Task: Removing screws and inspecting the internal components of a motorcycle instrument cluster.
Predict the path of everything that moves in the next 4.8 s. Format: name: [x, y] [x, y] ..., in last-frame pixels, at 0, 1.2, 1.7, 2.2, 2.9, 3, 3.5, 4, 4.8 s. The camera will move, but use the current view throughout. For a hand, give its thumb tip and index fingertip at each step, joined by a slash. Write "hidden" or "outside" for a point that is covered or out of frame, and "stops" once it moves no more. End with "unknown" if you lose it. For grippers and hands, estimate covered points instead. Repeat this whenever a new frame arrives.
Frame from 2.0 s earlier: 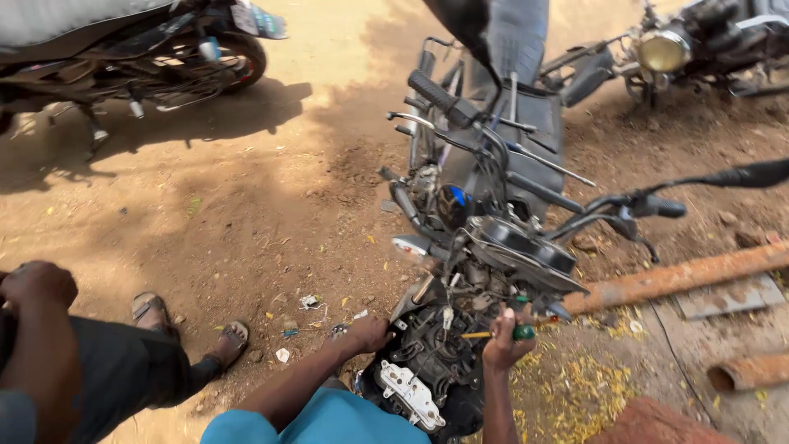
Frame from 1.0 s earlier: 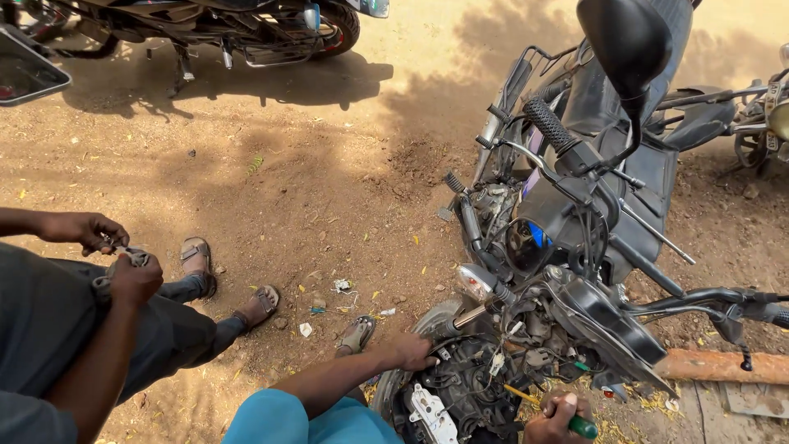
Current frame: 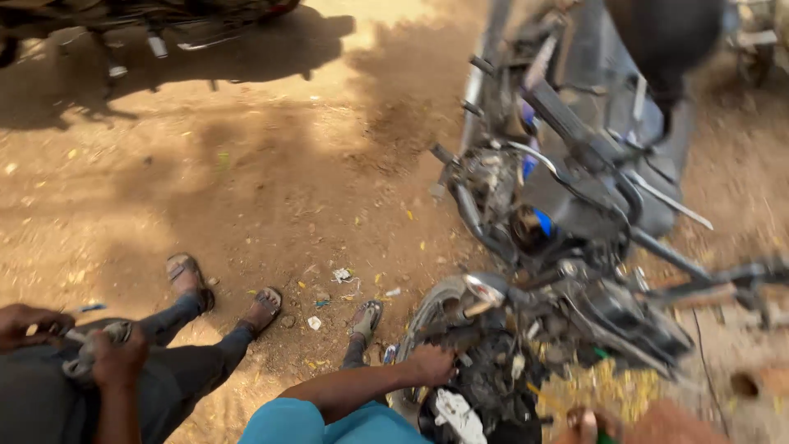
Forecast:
green-handled screwdriver with yellow shaft: hidden outside outside outside outside outside [584, 439] [577, 428] [572, 411]
black motorcycle headlight cowl assembly: [478, 392] [507, 421] [507, 421] [506, 420] [506, 421] [505, 421] [504, 415] [504, 413] [518, 426]
left hand: [453, 371]/[446, 354] [446, 356]/[443, 340] [446, 356]/[448, 334] [445, 357]/[445, 337] [444, 357]/[443, 341] [443, 357]/[443, 342] [441, 352]/[440, 337] [442, 350]/[439, 340] [488, 347]/[479, 319]

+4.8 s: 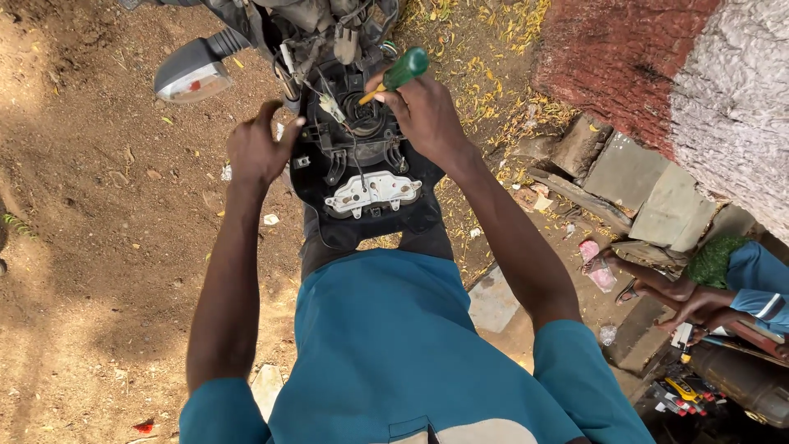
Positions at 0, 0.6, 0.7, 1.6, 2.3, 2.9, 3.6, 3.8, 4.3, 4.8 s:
green-handled screwdriver with yellow shaft: [387, 84] [386, 82] [384, 84] [388, 93] [388, 85] [390, 86] [385, 83] [384, 91] [371, 103] [375, 101]
left hand: [304, 121]/[279, 106] [343, 130]/[315, 107] [342, 128]/[316, 108] [343, 128]/[317, 114] [344, 126]/[317, 113] [345, 129]/[316, 108] [345, 125]/[315, 106] [342, 124]/[313, 100] [335, 123]/[311, 105] [329, 129]/[310, 106]
right hand: [379, 94]/[373, 83] [373, 94]/[365, 88] [374, 95]/[367, 90] [370, 100]/[365, 91] [362, 96]/[372, 88] [377, 98]/[369, 83] [369, 100]/[370, 84] [376, 93]/[397, 51] [381, 112]/[389, 87] [408, 98]/[428, 86]

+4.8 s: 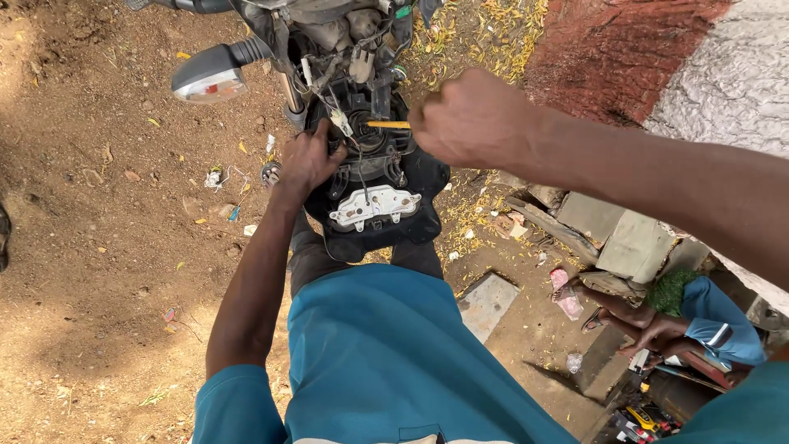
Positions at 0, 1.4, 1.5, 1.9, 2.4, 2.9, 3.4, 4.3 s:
green-handled screwdriver with yellow shaft: [408, 125] [414, 122] [418, 121] [433, 130] [430, 128] [429, 128] [429, 130] [425, 114]
right hand: [437, 125]/[456, 116] [442, 124]/[450, 115] [448, 120]/[454, 106] [480, 139]/[472, 124] [474, 137]/[471, 128] [473, 137]/[470, 126] [471, 139]/[468, 126] [458, 106]/[460, 95]

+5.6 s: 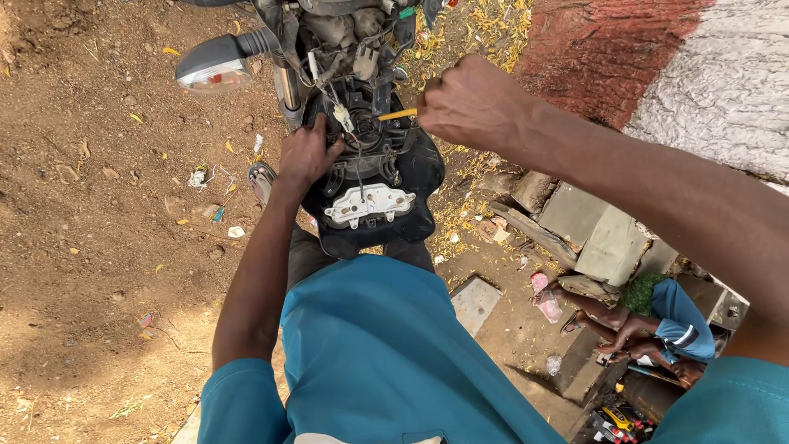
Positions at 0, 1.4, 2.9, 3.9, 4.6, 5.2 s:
green-handled screwdriver with yellow shaft: [417, 112] [445, 144] [423, 144] stops
right hand: [446, 117]/[471, 110] [487, 150]/[477, 132] [441, 166]/[460, 153] [470, 152]/[455, 137] [477, 143]/[467, 137] [468, 153]/[462, 142]

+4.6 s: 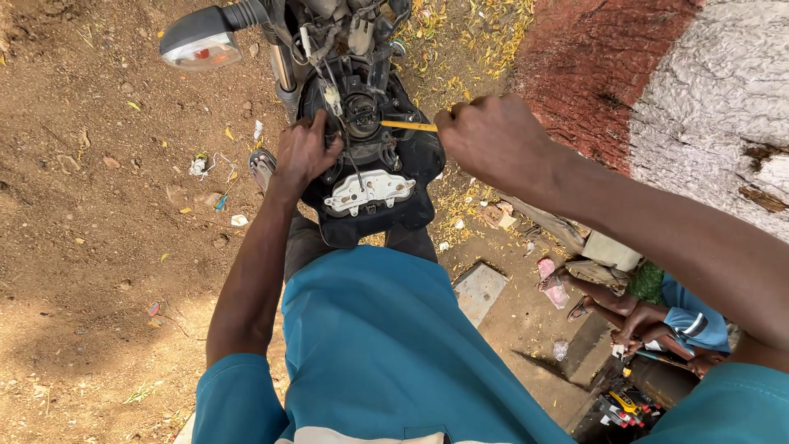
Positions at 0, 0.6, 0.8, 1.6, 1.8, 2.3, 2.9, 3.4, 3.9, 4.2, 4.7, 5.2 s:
green-handled screwdriver with yellow shaft: [432, 127] [426, 130] [427, 131] [425, 134] [424, 134] [418, 137] [411, 129] [412, 131] [424, 127] [462, 144] [493, 143] [441, 154]
left hand: [334, 137]/[321, 118] [340, 133]/[323, 118] [341, 133]/[323, 115] [341, 132]/[323, 112] [340, 132]/[323, 114] [342, 133]/[325, 113] [341, 133]/[324, 113] [341, 132]/[325, 113] [337, 130]/[321, 114] [338, 131]/[315, 112] [337, 135]/[310, 105] [338, 129]/[319, 108]
right hand: [480, 128]/[469, 121] [470, 138]/[464, 127] [471, 141]/[466, 129] [468, 144]/[462, 133] [466, 143]/[462, 134] [432, 156]/[456, 145] [444, 135]/[454, 128] [433, 147]/[461, 144] [457, 127]/[456, 122] [517, 156]/[512, 141] [465, 177]/[469, 167] [451, 211]/[451, 194]

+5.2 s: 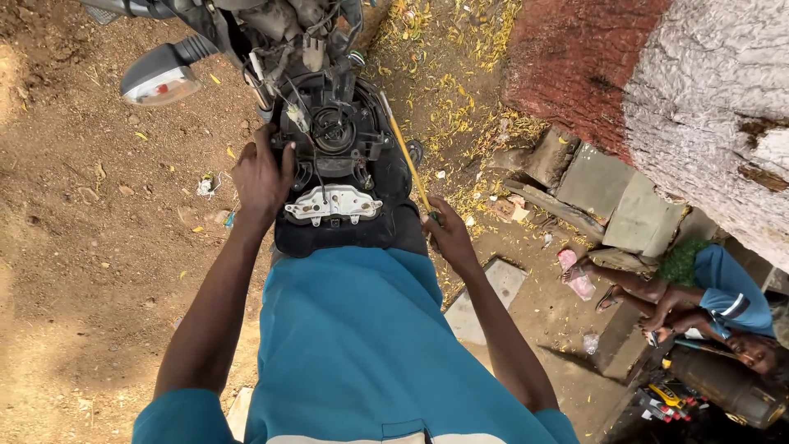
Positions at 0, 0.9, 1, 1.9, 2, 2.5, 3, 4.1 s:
green-handled screwdriver with yellow shaft: [408, 160] [405, 182] [406, 181] [405, 184] [409, 190] [406, 183] stops
left hand: [296, 147]/[275, 128] [351, 118]/[356, 114] [352, 116]/[359, 110] [354, 115]/[360, 114] [354, 114]/[361, 112] [351, 116]/[359, 114] stops
right hand: [423, 217]/[424, 200] [428, 233]/[431, 212] stops

